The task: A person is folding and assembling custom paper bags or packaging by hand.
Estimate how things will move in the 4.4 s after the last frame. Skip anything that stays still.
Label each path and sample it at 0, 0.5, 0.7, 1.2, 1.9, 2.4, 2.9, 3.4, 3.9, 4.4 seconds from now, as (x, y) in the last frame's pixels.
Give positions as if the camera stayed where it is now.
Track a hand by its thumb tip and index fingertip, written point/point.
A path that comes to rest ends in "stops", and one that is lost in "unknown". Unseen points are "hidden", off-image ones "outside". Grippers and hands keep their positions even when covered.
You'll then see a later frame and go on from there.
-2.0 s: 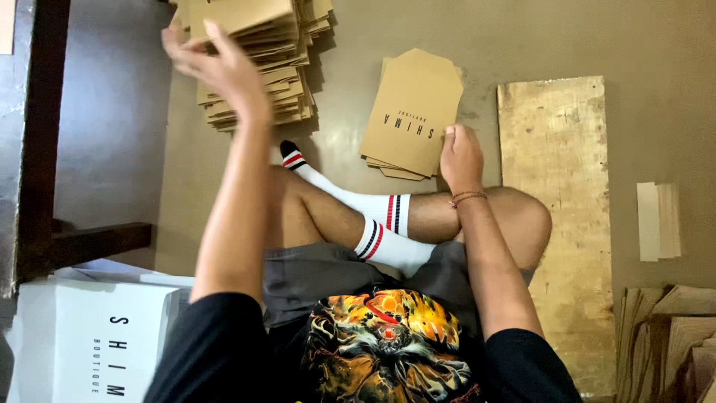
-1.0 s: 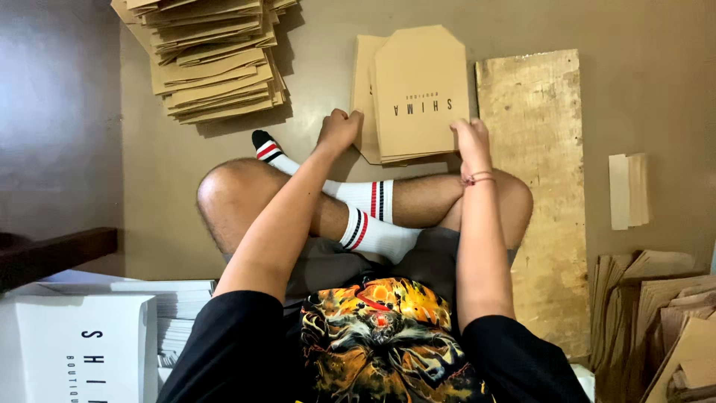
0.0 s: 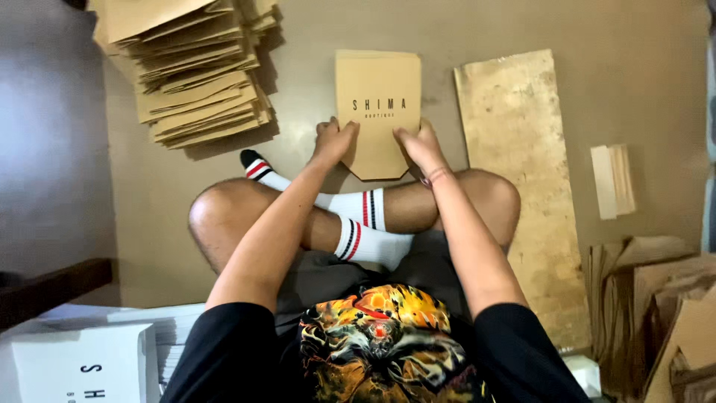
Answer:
stack of brown SHIMA paper bags: (378, 114) (374, 118) (377, 132) (375, 151) (388, 162) stops
left hand: (355, 124)/(334, 119) (360, 140)/(317, 64) (346, 151)/(335, 106) (353, 168)/(331, 137) (356, 178)/(350, 164) (355, 184)/(349, 163) stops
right hand: (388, 129)/(401, 121) (411, 146)/(410, 113) (410, 153)/(423, 97) (408, 171)/(415, 133) (441, 191)/(448, 174) (431, 190)/(434, 171) (432, 189)/(435, 174) (430, 192)/(436, 167) (427, 193)/(431, 183) (426, 192)/(431, 180)

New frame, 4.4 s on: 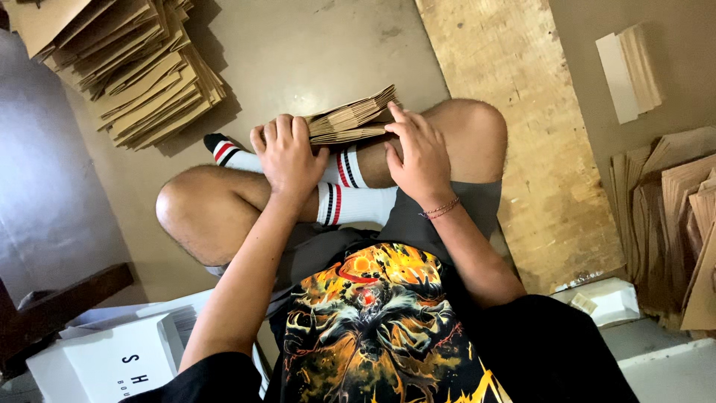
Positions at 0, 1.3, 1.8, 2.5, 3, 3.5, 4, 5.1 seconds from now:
stack of brown SHIMA paper bags: (343, 121) (343, 120) (343, 123) (344, 121) (315, 53) outside outside outside
left hand: (317, 152)/(302, 133) (316, 152)/(301, 131) (315, 154)/(301, 133) (315, 153)/(300, 132) (279, 76)/(257, 77) (258, 26)/(251, 29) (325, 22)/outside (359, 136)/(357, 141)
right hand: (387, 143)/(387, 129) (387, 138)/(383, 118) (386, 140)/(379, 109) (386, 141)/(381, 114) (425, 129)/(431, 136) (452, 116)/(473, 95) (507, 102)/(513, 110) (626, 88)/(645, 77)

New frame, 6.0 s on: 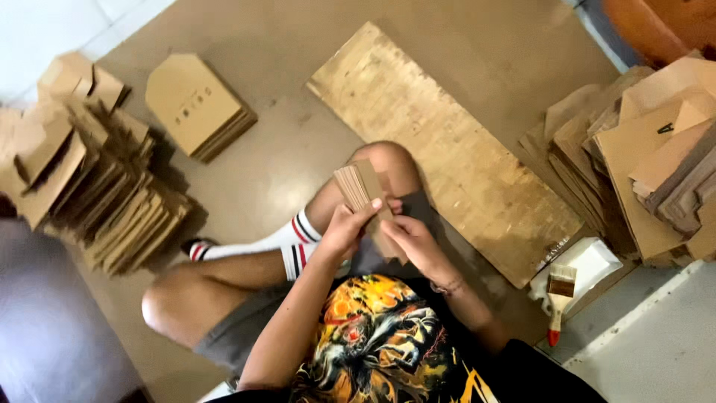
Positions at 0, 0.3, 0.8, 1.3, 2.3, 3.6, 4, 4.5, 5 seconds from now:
bundle of cardboard strips: (369, 207) (364, 235) (311, 187) (380, 82) outside (292, 41) (283, 30) (292, 41) (287, 32)
single cardboard strip: hidden hidden hidden hidden hidden (343, 66) (340, 48) (337, 36) (338, 41)
single cardboard strip: hidden hidden hidden hidden hidden hidden hidden (296, 22) (343, 34)
left hand: (388, 197)/(389, 194) (382, 223)/(382, 221) (339, 190)/(328, 166) (399, 74)/(392, 70) (485, 21)/(468, 2) (309, 45)/(302, 41) (287, 34)/(280, 28) (299, 46)/(292, 40) (303, 32)/(299, 36)
right hand: (384, 225)/(382, 233) (379, 262)/(398, 272) (444, 266)/(441, 260) (440, 264)/(437, 264) (448, 255)/(442, 249) (333, 65)/(328, 68) (335, 51)/(346, 55) (330, 42)/(339, 46) (339, 53)/(349, 57)

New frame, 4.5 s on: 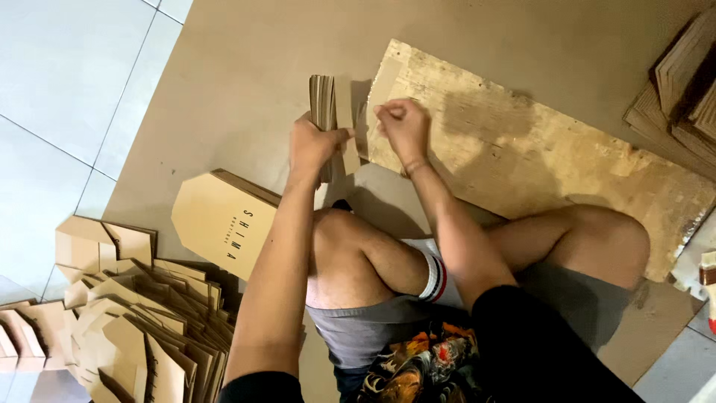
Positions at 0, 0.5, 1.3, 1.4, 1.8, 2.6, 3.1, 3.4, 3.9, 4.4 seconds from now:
bundle of cardboard strips: (330, 127) (322, 122) (332, 129) (331, 128) (333, 129) (339, 130) (354, 133) (344, 131) (354, 132) (351, 132)
single cardboard strip: (347, 123) (394, 98) (393, 93) hidden hidden hidden hidden hidden hidden hidden
single cardboard strip: hidden hidden (365, 126) (378, 120) (401, 102) hidden hidden hidden hidden hidden
single cardboard strip: hidden hidden hidden (354, 123) (352, 128) (404, 107) (410, 101) hidden hidden hidden
single cardboard strip: hidden hidden hidden hidden hidden hidden hidden (410, 111) (424, 105) hidden
single cardboard strip: hidden hidden hidden hidden hidden hidden hidden hidden (378, 135) (430, 117)
left hand: (349, 137)/(332, 128) (351, 122)/(338, 120) (377, 127)/(353, 121) (377, 127)/(350, 121) (353, 130)/(333, 123) (364, 125)/(347, 123) (379, 133)/(357, 122) (375, 128)/(353, 119) (383, 134)/(361, 121) (381, 134)/(364, 127)
right hand: (376, 110)/(386, 107) (388, 114)/(396, 108) (375, 138)/(376, 128) (385, 134)/(386, 124) (399, 115)/(406, 110) (405, 122)/(409, 114) (402, 120)/(407, 118) (410, 123)/(413, 116) (415, 125)/(415, 121) (424, 132)/(430, 127)

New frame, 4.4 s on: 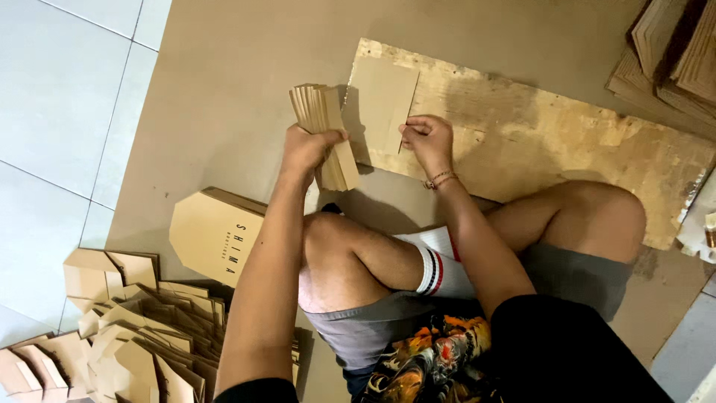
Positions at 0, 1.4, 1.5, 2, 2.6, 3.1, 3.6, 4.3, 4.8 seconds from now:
bundle of cardboard strips: (324, 137) (351, 143) (362, 140) (430, 156) (454, 165) (436, 171) (438, 166) (456, 166) (432, 162)
single cardboard strip: (402, 112) (421, 104) (421, 104) hidden hidden hidden hidden hidden hidden
left hand: (353, 135)/(337, 130) (380, 145)/(364, 126) (372, 135)/(363, 124) (462, 153)/(438, 130) (489, 161)/(467, 139) (458, 165)/(446, 151) (459, 156)/(453, 149) (452, 140)/(451, 133) (436, 124)/(439, 128)
right hand: (400, 127)/(406, 121) (366, 156)/(375, 138) (378, 151)/(388, 132) (446, 175)/(468, 125) (458, 177)/(467, 150) (452, 183)/(460, 156) (443, 194)/(454, 166) (443, 200)/(467, 153) (441, 157)/(461, 132)

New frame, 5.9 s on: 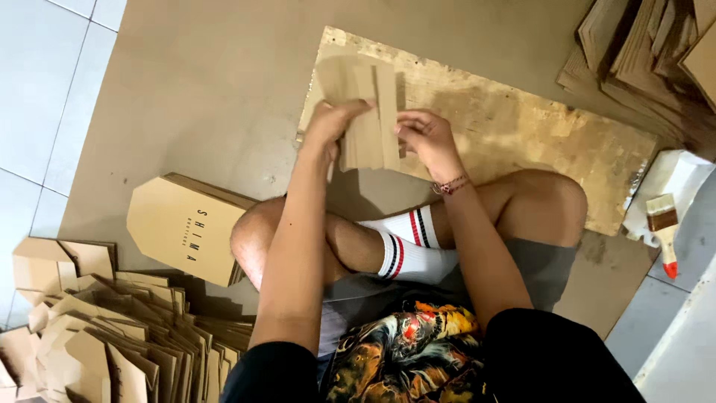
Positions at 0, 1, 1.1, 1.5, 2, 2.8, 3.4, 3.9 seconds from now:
bundle of cardboard strips: (352, 114) (339, 114) (338, 114) (342, 112) (352, 116) (357, 120) (376, 127) (369, 125)
single cardboard strip: hidden (365, 122) (379, 112) (393, 109) hidden hidden hidden hidden
single cardboard strip: hidden hidden hidden hidden (373, 117) (389, 123) hidden hidden
single cardboard strip: hidden hidden hidden hidden hidden hidden (386, 127) (423, 115)
left hand: (380, 98)/(355, 98) (370, 111)/(351, 107) (365, 104)/(344, 103) (363, 111)/(341, 102) (374, 110)/(354, 106) (381, 117)/(361, 111) (399, 125)/(376, 118) (392, 121)/(370, 115)
right hand: (395, 128)/(397, 116) (366, 139)/(369, 126) (382, 128)/(381, 118) (392, 122)/(401, 115) (402, 122)/(407, 115) (391, 135)/(397, 125) (394, 127)/(396, 125) (425, 122)/(430, 119)

